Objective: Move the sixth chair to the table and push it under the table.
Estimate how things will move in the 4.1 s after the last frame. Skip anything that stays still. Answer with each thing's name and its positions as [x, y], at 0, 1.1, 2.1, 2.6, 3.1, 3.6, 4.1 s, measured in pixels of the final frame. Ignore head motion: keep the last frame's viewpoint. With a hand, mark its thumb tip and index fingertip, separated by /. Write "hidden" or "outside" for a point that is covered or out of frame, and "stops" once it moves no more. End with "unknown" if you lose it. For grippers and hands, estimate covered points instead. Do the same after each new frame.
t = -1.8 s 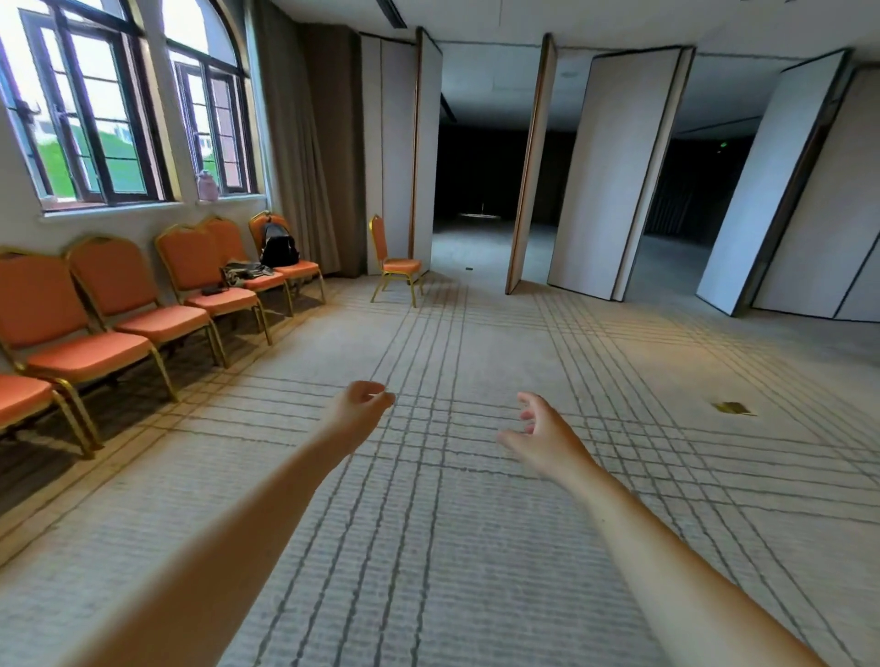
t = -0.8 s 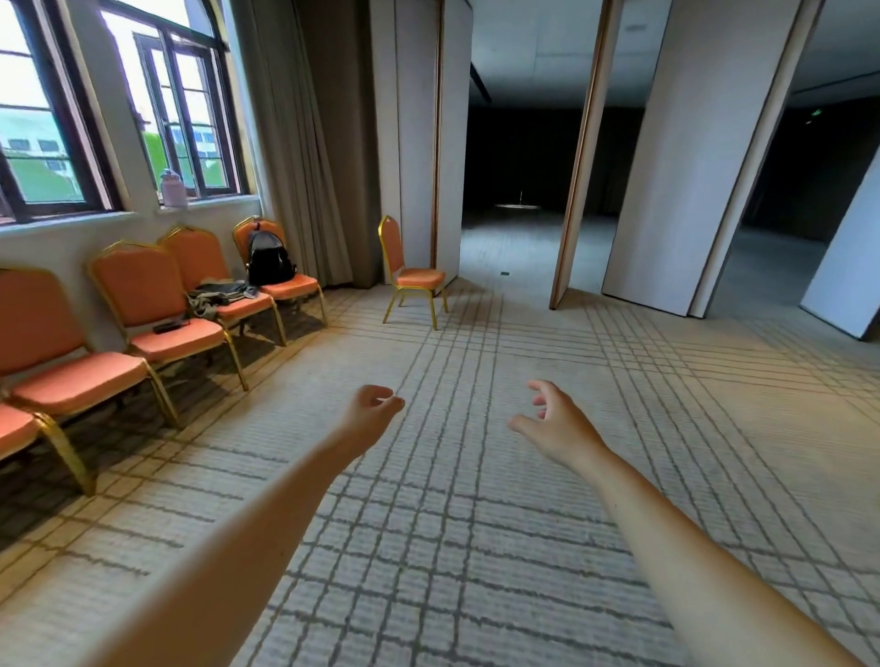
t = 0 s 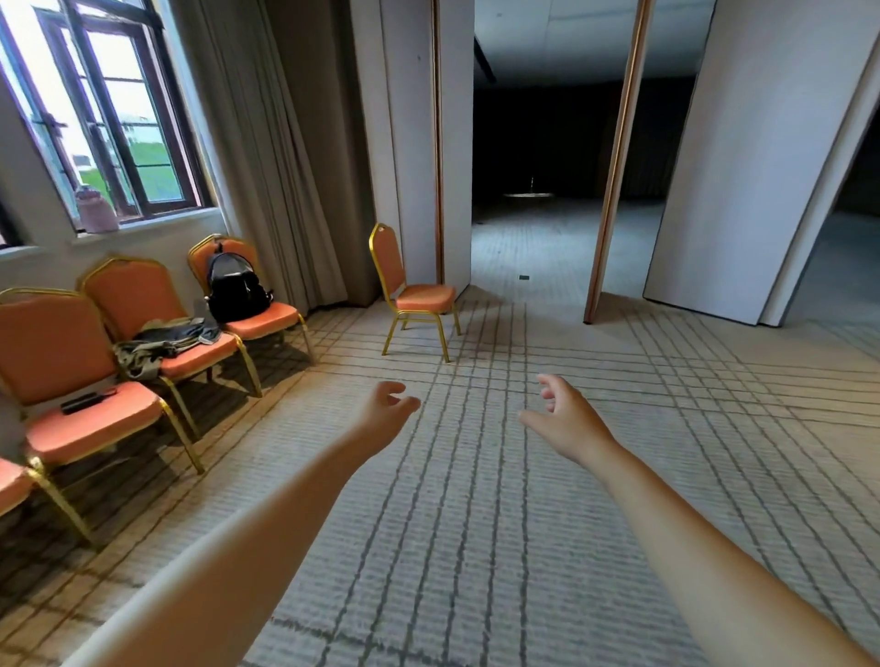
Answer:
left hand: [418, 397]/[403, 385] [461, 242]/[454, 245] [465, 222]/[462, 222] [450, 220]/[444, 223] [428, 225]/[422, 230] [406, 232]/[401, 238] [415, 249]/[416, 255]
right hand: [516, 407]/[536, 373] [499, 247]/[506, 241] [484, 221]/[486, 218] [467, 218]/[465, 216] [439, 221]/[434, 220] [413, 227]/[404, 227] [406, 242]/[398, 247]

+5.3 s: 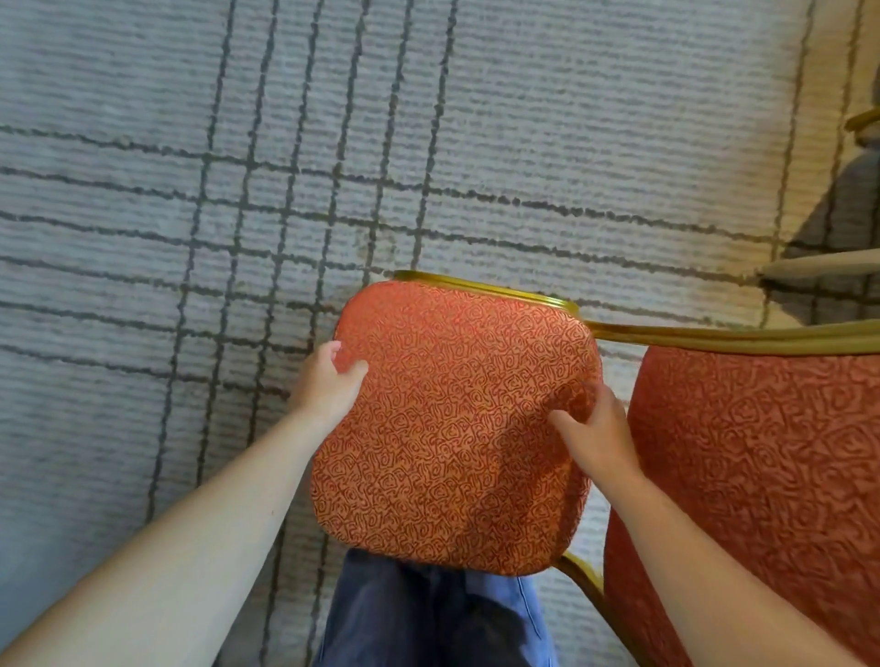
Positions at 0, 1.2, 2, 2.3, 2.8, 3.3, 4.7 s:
orange banquet chair with gold frame: [474, 426] [469, 406] [484, 399] [505, 445] [568, 455] [569, 192] outside
left hand: [365, 359]/[341, 345] [368, 350]/[356, 358] [330, 294]/[306, 329] [173, 235]/[201, 301] outside/[76, 250] unknown
right hand: [550, 409]/[585, 379] [549, 387]/[561, 398] [611, 355]/[623, 373] [790, 372]/[736, 373] unknown

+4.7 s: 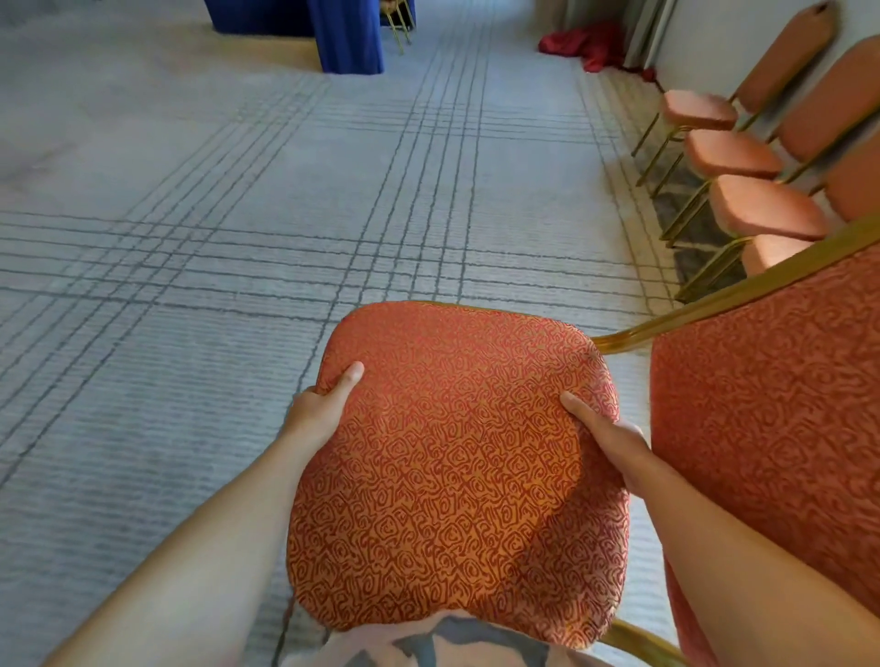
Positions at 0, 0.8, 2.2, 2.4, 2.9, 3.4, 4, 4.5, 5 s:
orange banquet chair with gold frame: [478, 457] [445, 183] [434, 46] [439, 37] [437, 21] outside outside outside outside
left hand: [358, 360]/[347, 394] [375, 121]/[365, 154] [394, 10]/[388, 37] [401, 3]/[393, 31] outside/[401, 14] outside outside outside outside
right hand: [561, 394]/[570, 420] [491, 138]/[508, 178] [460, 13]/[472, 49] [464, 5]/[474, 42] outside/[468, 28] outside/[463, 1] outside outside outside

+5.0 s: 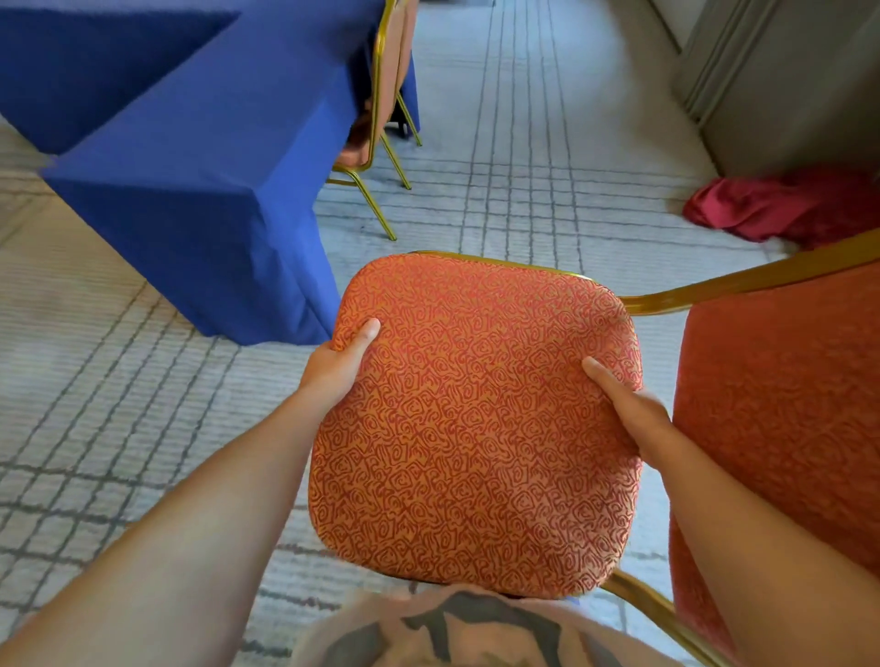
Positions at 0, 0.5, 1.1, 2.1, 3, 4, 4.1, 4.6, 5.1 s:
orange banquet chair with gold frame: [495, 413] [458, 259] [441, 146] [416, 187] [417, 215] stops
left hand: [373, 319]/[366, 341] [369, 181]/[363, 207] [372, 82]/[368, 108] [367, 143]/[359, 162] [372, 176]/[365, 198] [392, 140]/[385, 152] [393, 132]/[387, 143] [398, 89]/[391, 101] [407, 64]/[398, 74]
right hand: [585, 362]/[595, 382] [516, 204]/[530, 238] [484, 100]/[497, 127] [448, 156]/[455, 168] [445, 185]/[455, 198] [424, 136]/[438, 148] [430, 133]/[440, 135] [436, 90]/[443, 89] [446, 66]/[449, 61]

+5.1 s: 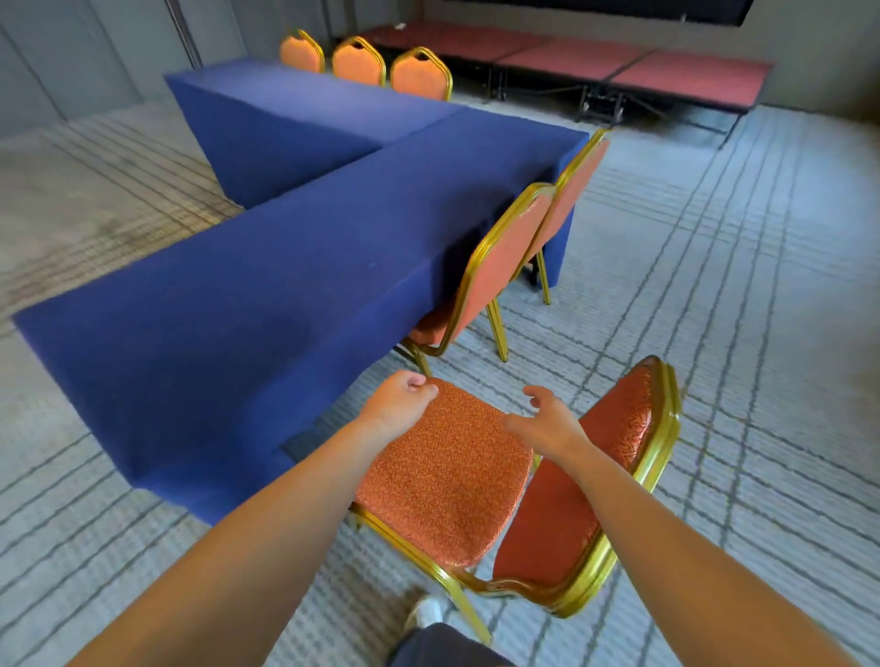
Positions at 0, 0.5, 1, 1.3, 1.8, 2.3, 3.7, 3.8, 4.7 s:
orange banquet chair with gold frame: [461, 479] [461, 479] [461, 479] [461, 479] [461, 479] [450, 458] [366, 376] [366, 376] [357, 340]
left hand: [435, 385]/[425, 380] [468, 412]/[453, 408] [492, 429]/[495, 439] [492, 476]/[483, 494] [513, 525]/[507, 556] [502, 519]/[504, 573] [333, 399]/[326, 442] [328, 395]/[321, 437] [324, 344]/[318, 372]
right hand: [502, 417]/[525, 387] [542, 426]/[547, 380] [563, 404]/[546, 377] [557, 414]/[540, 392] [568, 420]/[564, 413] [548, 419]/[566, 425] [409, 334]/[430, 349] [403, 331]/[422, 346] [367, 296]/[387, 301]

